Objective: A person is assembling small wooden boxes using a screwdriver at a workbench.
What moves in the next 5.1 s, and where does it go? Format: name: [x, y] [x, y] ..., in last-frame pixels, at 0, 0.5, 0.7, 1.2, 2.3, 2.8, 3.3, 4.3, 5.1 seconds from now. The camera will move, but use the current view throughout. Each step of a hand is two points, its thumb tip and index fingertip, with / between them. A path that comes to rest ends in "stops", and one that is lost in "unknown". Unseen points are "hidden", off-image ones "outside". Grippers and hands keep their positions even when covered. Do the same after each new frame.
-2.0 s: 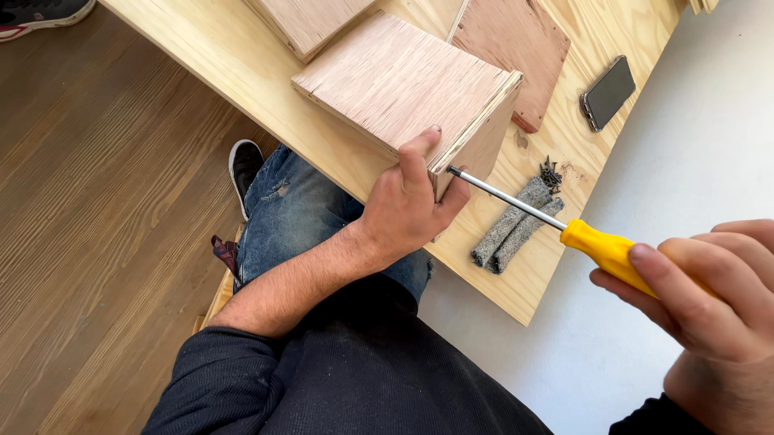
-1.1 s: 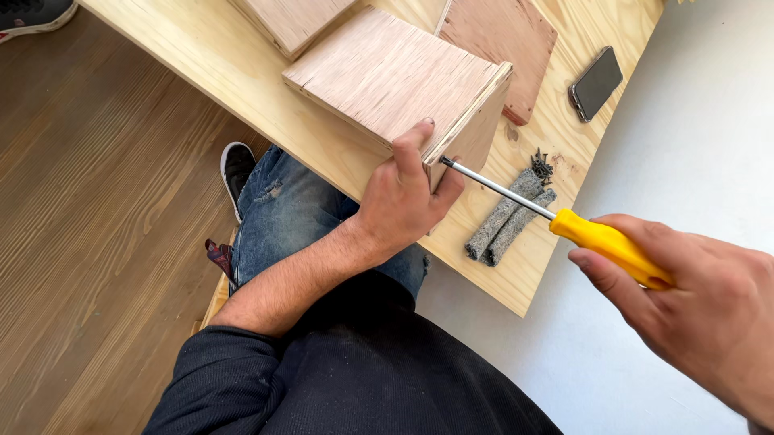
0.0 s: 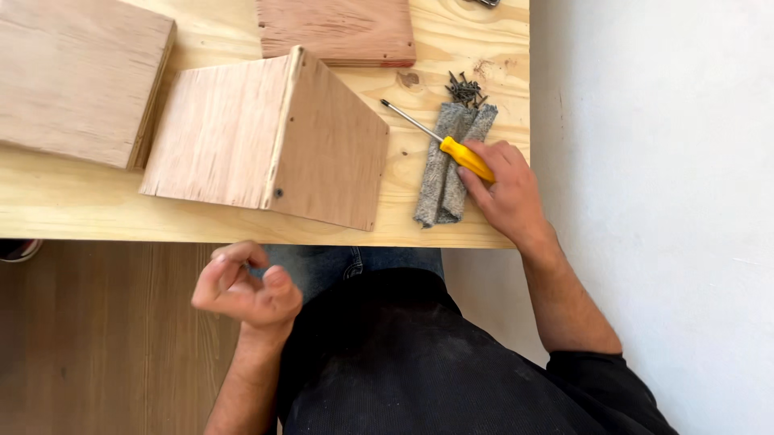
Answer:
yellow-handled screwdriver: [446, 145] [438, 170] stops
L-shaped plywood box assembly: [278, 139] [278, 139] [278, 139] [256, 158] [237, 153] [190, 158] [178, 168] [181, 179] [196, 188]
small dark screw: hidden hidden hidden [460, 98] [262, 44] [242, 52] [243, 58] [246, 61] [247, 77]
left hand: [280, 271]/[224, 257] [212, 281]/[203, 276] [194, 264]/[213, 265] [279, 193]/[261, 167] [255, 211]/[241, 203] [272, 198]/[254, 192] [270, 244]/[254, 245] [305, 203]/[243, 199] [299, 214]/[245, 203]
right hand: [466, 166]/[471, 142] [466, 104]/[461, 97] [460, 106]/[458, 103] [456, 101]/[460, 99] [264, 50]/[270, 44] [250, 55]/[244, 52] [258, 66]/[247, 64] [257, 70]/[250, 67] [246, 79]/[257, 82]

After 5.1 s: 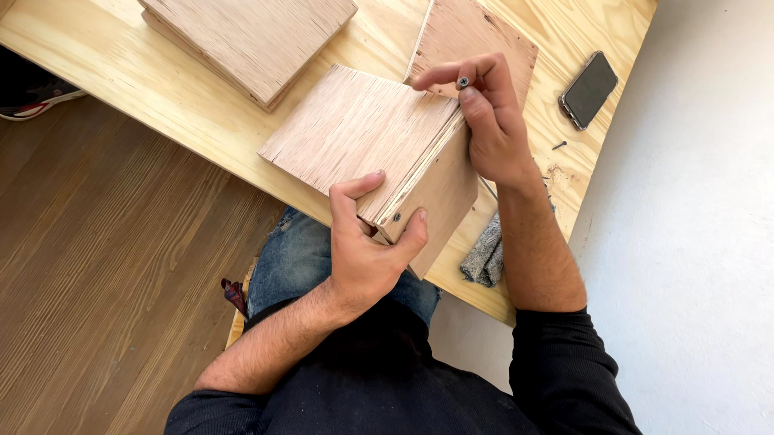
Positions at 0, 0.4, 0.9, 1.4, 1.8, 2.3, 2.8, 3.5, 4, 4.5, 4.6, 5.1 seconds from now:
L-shaped plywood box assembly: [389, 157] [412, 175] [434, 176] [420, 160] [452, 144] [481, 134] [471, 121] [473, 121] [477, 121] [469, 107] stops
small dark screw: [463, 83] [461, 62] [439, 31] [461, 1] outside outside outside hidden hidden hidden outside [481, 83]
left hand: [423, 216]/[380, 182] [415, 245]/[377, 171] [408, 55]/[431, 88] [401, 22]/[407, 92] outside/[471, 26] [474, 14]/[474, 32] outside/[449, 23] outside/[447, 28] [442, 3]/[440, 24] outside/[443, 20] outside/[442, 17] outside/[436, 19]
right hand: [464, 85]/[466, 91] [467, 70]/[472, 73] [451, 44]/[451, 40] [480, 23]/[469, 15] outside outside outside outside outside/[509, 9] outside outside [496, 76]/[497, 73]

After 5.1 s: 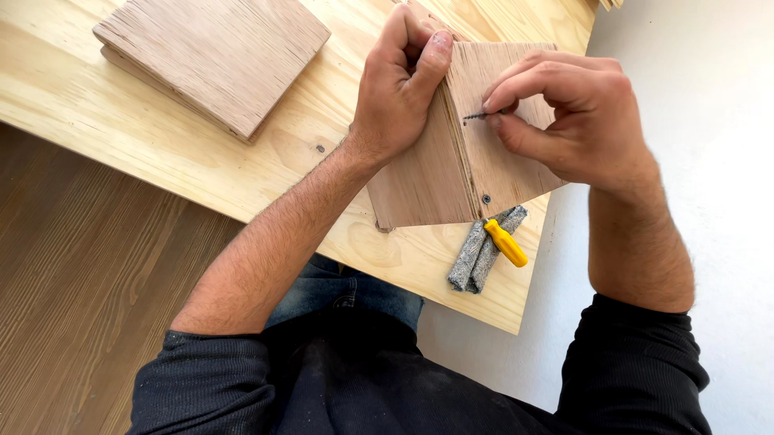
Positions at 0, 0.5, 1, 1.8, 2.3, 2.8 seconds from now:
L-shaped plywood box assembly: [461, 138] [461, 138] [459, 139] [462, 138] [454, 154] [450, 164]
left hand: [444, 35]/[429, 55] [445, 34]/[433, 52] [447, 36]/[436, 53] [445, 36]/[436, 54] [439, 44]/[423, 72] [435, 44]/[406, 78]
right hand: [490, 109]/[493, 108] [481, 114]/[479, 109] [465, 117]/[497, 119] [460, 117]/[501, 119] [463, 117]/[491, 119] [451, 120]/[495, 125]

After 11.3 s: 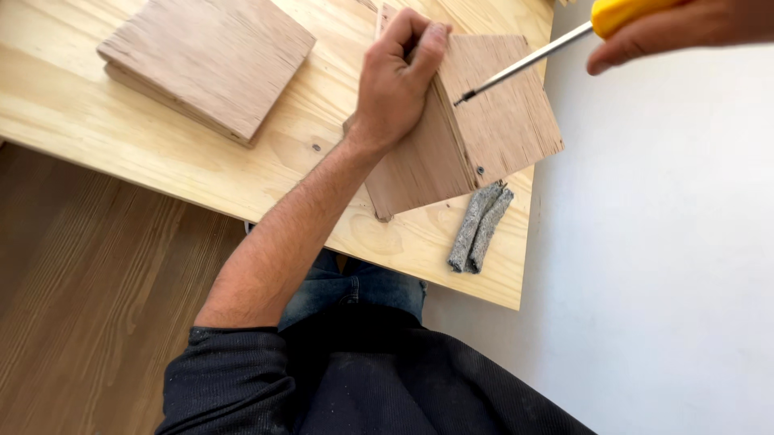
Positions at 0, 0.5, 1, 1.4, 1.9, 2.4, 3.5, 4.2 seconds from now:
yellow-handled screwdriver: [601, 22] [545, 85] [636, 97] [546, 190] [508, 198] [500, 201] [492, 224] [485, 215]
L-shaped plywood box assembly: [455, 127] [462, 120] [458, 123] [440, 91] [466, 90] [464, 99] [456, 138] [458, 139]
small dark screw: [461, 100] [466, 99] [478, 123] [483, 134] hidden hidden hidden hidden
left hand: [441, 33]/[434, 56] [445, 28]/[439, 50] [491, 33]/[467, 49] [498, 69]/[491, 79] [512, 119]/[502, 118] [503, 131]/[494, 126] [497, 161]/[487, 158] [507, 164]/[479, 167]
right hand: outside/[617, 5] [581, 133]/[626, 74] [630, 139]/[694, 110] [550, 209]/[560, 185] [511, 209]/[515, 192] [503, 212]/[508, 197] [495, 232]/[500, 219] [493, 229]/[479, 223]

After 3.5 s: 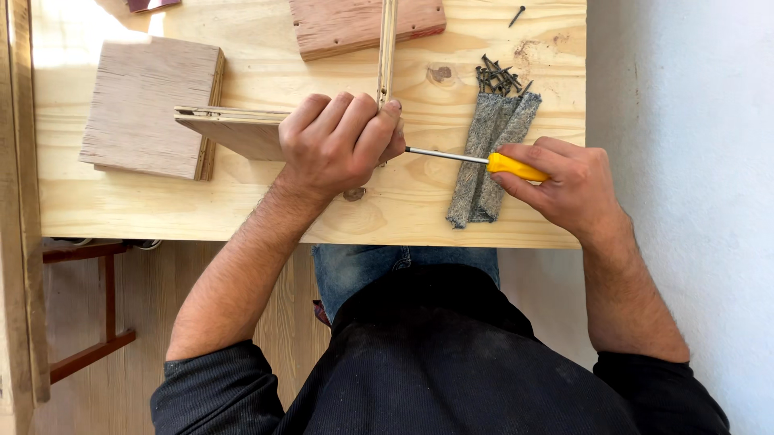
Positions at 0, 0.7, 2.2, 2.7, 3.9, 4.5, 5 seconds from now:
yellow-handled screwdriver: [490, 162] [490, 148] [474, 151] [469, 143] [477, 152] [487, 155] [486, 145]
left hand: [394, 112]/[383, 113] [395, 116]/[379, 128] [394, 113]/[382, 112] stops
right hand: [498, 170]/[499, 151] [497, 166]/[493, 158] [463, 141]/[513, 181] [468, 128]/[498, 146] [460, 149]/[510, 175] [474, 162]/[486, 141] [479, 156]/[493, 122]

